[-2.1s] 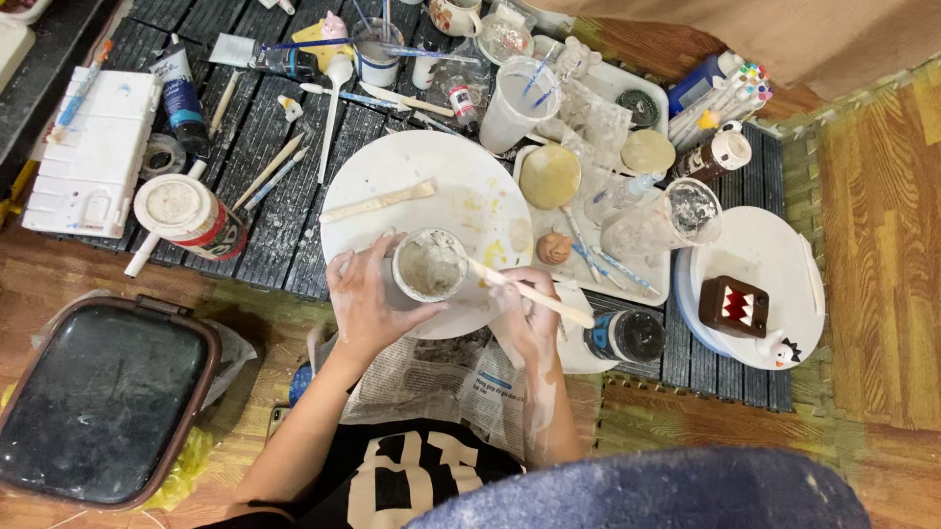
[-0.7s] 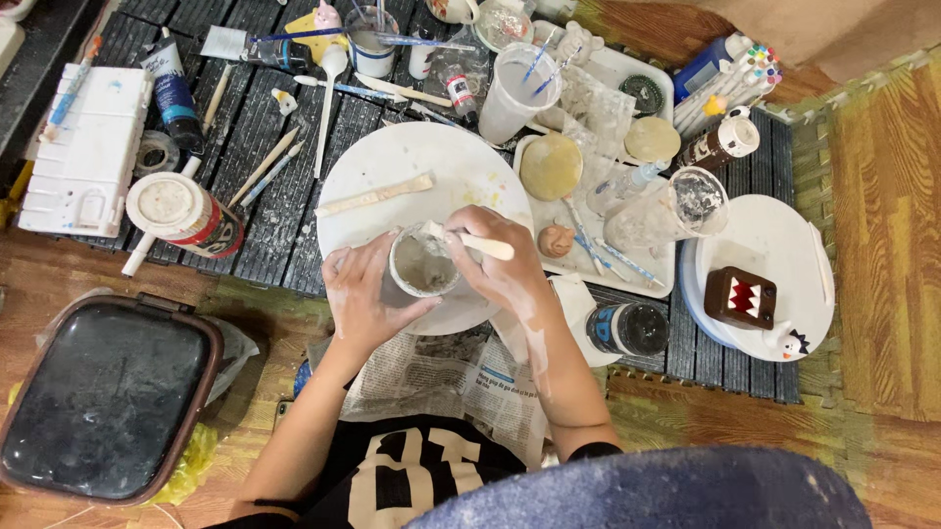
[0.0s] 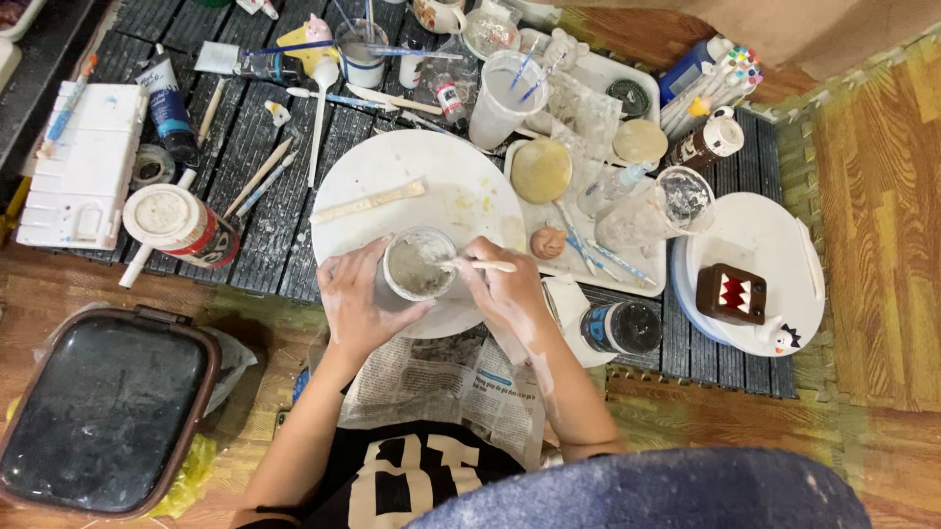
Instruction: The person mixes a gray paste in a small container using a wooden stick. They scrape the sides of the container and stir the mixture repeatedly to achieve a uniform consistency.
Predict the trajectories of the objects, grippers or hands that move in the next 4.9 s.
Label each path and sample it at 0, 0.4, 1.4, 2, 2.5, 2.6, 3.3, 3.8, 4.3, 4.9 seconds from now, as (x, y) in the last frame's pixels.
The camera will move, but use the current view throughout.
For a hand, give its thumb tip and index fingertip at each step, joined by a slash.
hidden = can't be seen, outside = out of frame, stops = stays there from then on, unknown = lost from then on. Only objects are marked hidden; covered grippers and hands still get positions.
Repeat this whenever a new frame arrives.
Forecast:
flat wooden stick: (476, 264) (489, 274) (512, 269) (553, 280) (574, 284) (580, 278) (564, 287) (570, 272) (571, 259) (539, 315)
left hand: (431, 305)/(386, 242) (433, 304)/(386, 243) (429, 307)/(386, 244) (433, 295)/(365, 250) (422, 309)/(368, 254) (417, 304)/(366, 266) (442, 314)/(374, 253) (419, 295)/(360, 247) (415, 294)/(358, 246) (423, 301)/(370, 264)
right hand: (457, 260)/(467, 257) (479, 272)/(481, 283) (506, 270)/(503, 271) (550, 282)/(544, 286) (569, 306)/(565, 292) (572, 295)/(568, 283) (537, 308)/(531, 299) (553, 288)/(544, 270) (554, 269)/(551, 257) (525, 323)/(521, 315)

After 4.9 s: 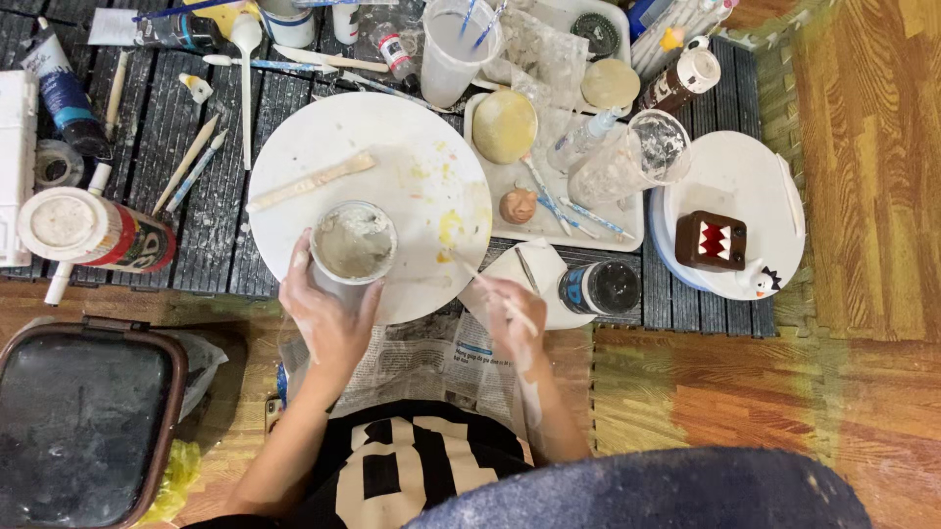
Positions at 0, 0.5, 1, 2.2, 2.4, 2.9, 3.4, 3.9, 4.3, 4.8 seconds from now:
small plastic cup of gray paste: (353, 247) (363, 245) (359, 247) (418, 174) stops
flat wooden stick: (493, 291) (499, 309) (464, 276) (365, 244) stops
small orange clay figurine: (518, 206) (518, 206) (518, 206) (518, 206) (518, 206) (520, 204) (519, 192) (477, 213) (453, 255) (453, 255)
left hand: (376, 279)/(304, 250) (377, 283)/(317, 253) (378, 282)/(312, 251) (321, 293)/(325, 291) (332, 298)/(345, 301) (319, 302)/(333, 293) (337, 285)/(322, 277) (312, 288)/(269, 271) (349, 312)/(314, 299) (367, 301)/(357, 292)
right hand: (493, 285)/(488, 278) (493, 303)/(485, 294) (471, 275)/(456, 267) (517, 246)/(557, 220) (508, 225)/(567, 197) (498, 212)/(560, 180) (496, 212)/(559, 168) (446, 236)/(509, 193) (501, 279)/(516, 274) (480, 280)/(490, 261)

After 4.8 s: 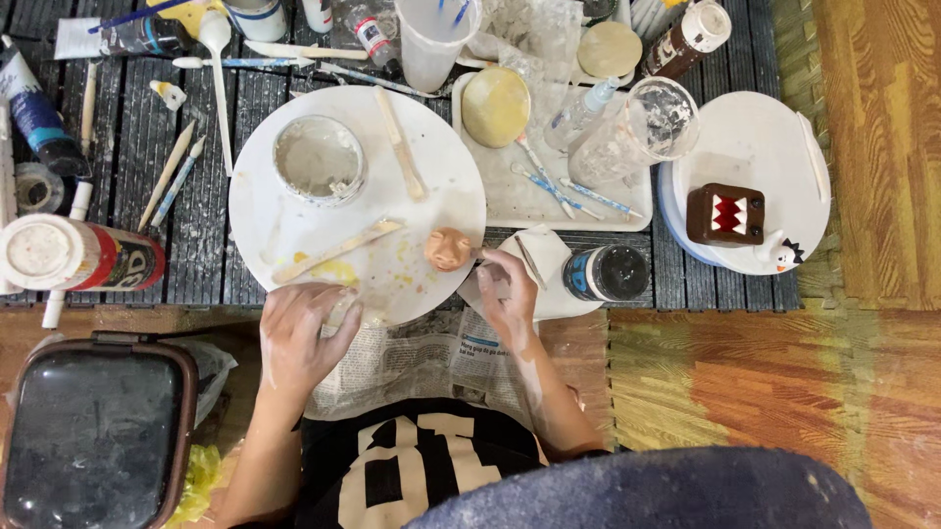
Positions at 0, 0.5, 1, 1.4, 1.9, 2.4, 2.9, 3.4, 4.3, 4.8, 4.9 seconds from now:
small plastic cup of gray paste: (319, 159) (319, 159) (319, 159) (319, 159) (319, 159) (319, 159) (319, 159) (319, 159) (238, 264) (157, 315) (165, 296)
flat wooden stick: (338, 250) (338, 250) (338, 250) (338, 250) (338, 250) (338, 250) (327, 261) (351, 224) (407, 240) (441, 230) (434, 242)
left hand: (357, 302)/(344, 294) (335, 304)/(332, 300) (442, 342)/(452, 300) (506, 338)/(526, 289) (276, 287)/(250, 260) (345, 290)/(335, 280) (312, 302)/(304, 293) (316, 262)/(240, 227) (333, 246)/(186, 181) (253, 287)/(115, 279) (257, 271)/(124, 268)
right hand: (479, 270)/(488, 250) (504, 274)/(498, 266) (524, 284)/(536, 248) (525, 297)/(447, 239) (503, 264)/(514, 223) (501, 266)/(512, 234) (386, 294)/(370, 267) (388, 239)/(383, 218) (429, 267)/(423, 244) (450, 267)/(448, 238) (445, 273)/(445, 243)

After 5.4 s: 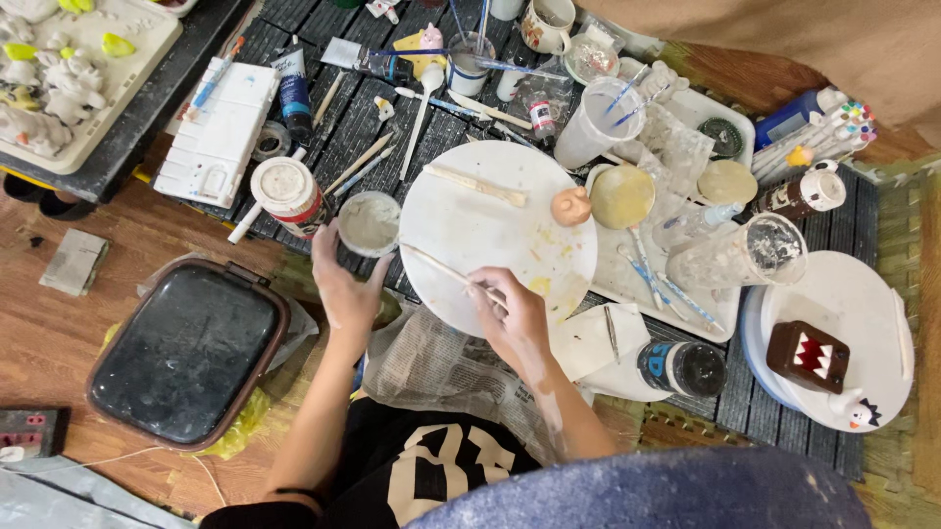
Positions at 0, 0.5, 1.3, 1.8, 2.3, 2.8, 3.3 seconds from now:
small plastic cup of gray paste: (369, 225) (377, 199) stops
flat wooden stick: (448, 272) (425, 234) (405, 165) stops
flat wooden stick: (476, 185) (476, 185) (476, 185) (480, 190) (483, 164) (405, 186) (405, 186)
left hand: (392, 257)/(320, 224) (385, 264)/(339, 231) (387, 252)/(350, 223) (441, 277)/(437, 252) (431, 289)/(428, 271) (445, 291)/(443, 272) (557, 286)/(558, 226)
right hand: (473, 295)/(478, 282) (424, 245)/(431, 228) (479, 179)/(488, 150) (496, 215)/(488, 180) (482, 181)/(486, 167) (433, 173)/(449, 128) (651, 335)/(665, 312)

